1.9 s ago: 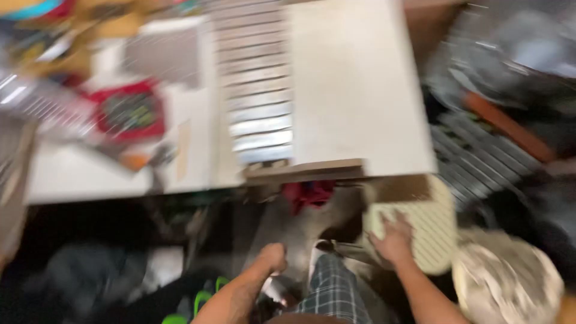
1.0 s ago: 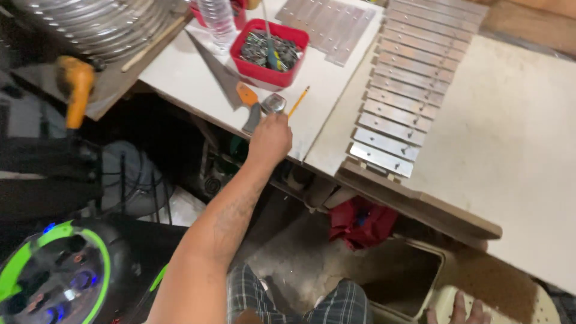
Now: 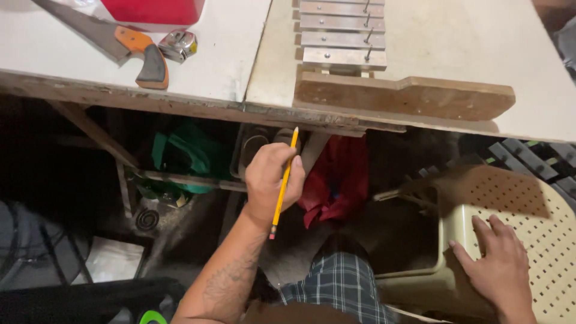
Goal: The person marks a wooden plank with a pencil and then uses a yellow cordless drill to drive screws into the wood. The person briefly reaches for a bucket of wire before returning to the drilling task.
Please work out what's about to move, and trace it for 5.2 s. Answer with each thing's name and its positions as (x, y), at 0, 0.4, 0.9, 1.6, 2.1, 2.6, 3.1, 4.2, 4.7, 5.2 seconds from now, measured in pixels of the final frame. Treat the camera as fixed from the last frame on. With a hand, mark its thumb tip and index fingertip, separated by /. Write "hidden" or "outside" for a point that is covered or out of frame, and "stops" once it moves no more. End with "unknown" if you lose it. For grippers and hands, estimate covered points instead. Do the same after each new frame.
yellow pencil: (284, 183) (264, 132) (269, 105) (261, 123) (320, 154) (319, 159) (325, 159) (322, 156) (313, 157) (320, 157)
left hand: (294, 156)/(292, 150) (268, 107)/(269, 87) (275, 77)/(272, 65) (270, 98)/(265, 66) (330, 128)/(328, 125) (331, 129)/(329, 122) (330, 123)/(328, 119) (332, 118)/(324, 116) (329, 112)/(322, 111) (332, 109)/(328, 109)
right hand: (454, 243)/(476, 218) (455, 245)/(475, 221) (472, 239)/(476, 226) (472, 235)/(476, 223) (469, 235)/(475, 223) (466, 237)/(475, 223) (465, 236)/(478, 221) (454, 222)/(466, 207) (345, 111)/(353, 83) (340, 110)/(341, 90)

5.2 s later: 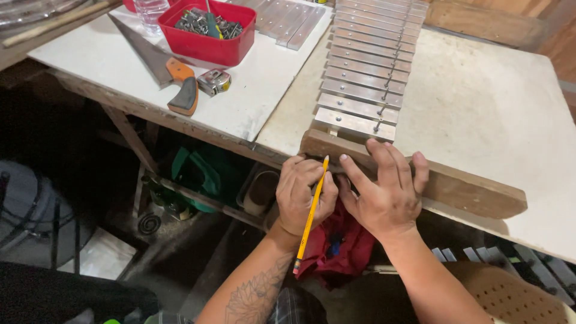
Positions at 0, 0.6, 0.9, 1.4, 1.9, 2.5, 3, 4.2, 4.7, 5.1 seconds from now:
yellow pencil: (311, 213) (311, 214) (312, 214) (311, 214) (309, 210) (304, 209) (279, 254) (243, 97) stops
left hand: (329, 172)/(325, 171) (329, 170)/(325, 168) (331, 170)/(327, 168) (330, 169)/(327, 167) (328, 169)/(327, 166) (326, 171)/(324, 167) (291, 217)/(291, 214) (13, 63)/outside outside outside

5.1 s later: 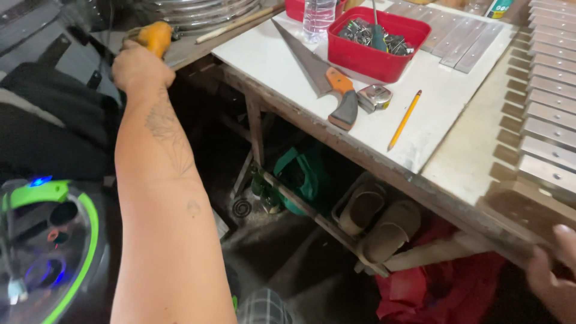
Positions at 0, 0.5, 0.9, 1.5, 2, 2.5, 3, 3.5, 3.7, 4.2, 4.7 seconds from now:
yellow power drill: (153, 40) (174, 70) (209, 119) (406, 294) outside outside outside outside outside outside outside
left hand: (167, 77)/(130, 50) (151, 29)/(131, 32) (188, 56)/(187, 82) outside/(351, 289) outside outside outside outside outside outside outside

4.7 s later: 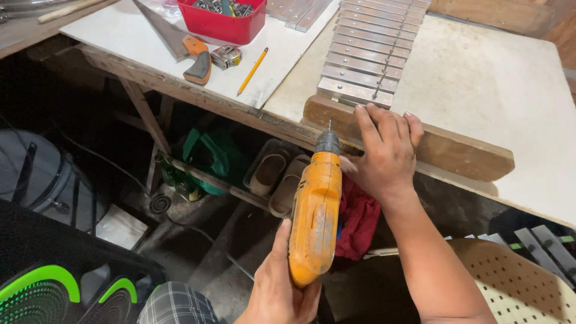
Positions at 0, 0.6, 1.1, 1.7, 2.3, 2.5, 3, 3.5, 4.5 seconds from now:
yellow power drill: (316, 212) (307, 218) (304, 219) (302, 219) (189, 171) (123, 123) outside outside outside
left hand: (312, 278)/(280, 222) (315, 275)/(284, 221) (313, 275)/(283, 223) (312, 276)/(283, 222) (233, 226)/(178, 196) (172, 177)/(114, 151) (111, 101)/(46, 60) (110, 74)/(73, 11) (119, 49)/(107, 13)
right hand: (327, 150)/(360, 110) (335, 148)/(361, 110) (335, 146)/(361, 110) (342, 144)/(361, 109) (321, 155)/(362, 110) (325, 155)/(365, 112) (335, 158)/(368, 115) (341, 164)/(369, 106) (308, 77)/(306, 26)

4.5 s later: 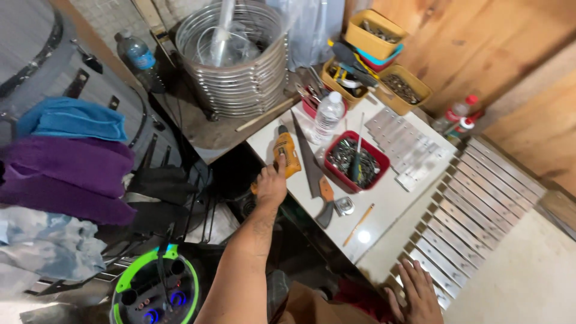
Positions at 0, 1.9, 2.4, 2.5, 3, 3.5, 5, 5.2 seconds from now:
yellow power drill: (285, 155) (281, 137) stops
white charger plug: hidden (172, 56) (172, 54) (175, 57) (185, 108) (180, 102) stops
black power plug: hidden (198, 94) (198, 94) (198, 94) (198, 94) (202, 92) (168, 53) (170, 53)
left hand: (280, 175)/(281, 154) (171, 56)/(164, 63) (171, 56)/(167, 62) (172, 59)/(168, 64) (183, 107)/(177, 116) (210, 118)/(213, 109) (176, 60)/(173, 66) (175, 57)/(172, 65)

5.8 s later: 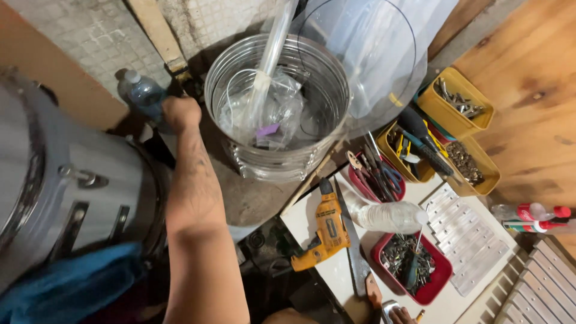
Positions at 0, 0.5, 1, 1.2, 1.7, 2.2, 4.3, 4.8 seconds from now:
left hand: (180, 98)/(181, 100) (276, 256)/(275, 249) outside outside outside outside (311, 243)/(311, 223) (327, 236)/(314, 222)

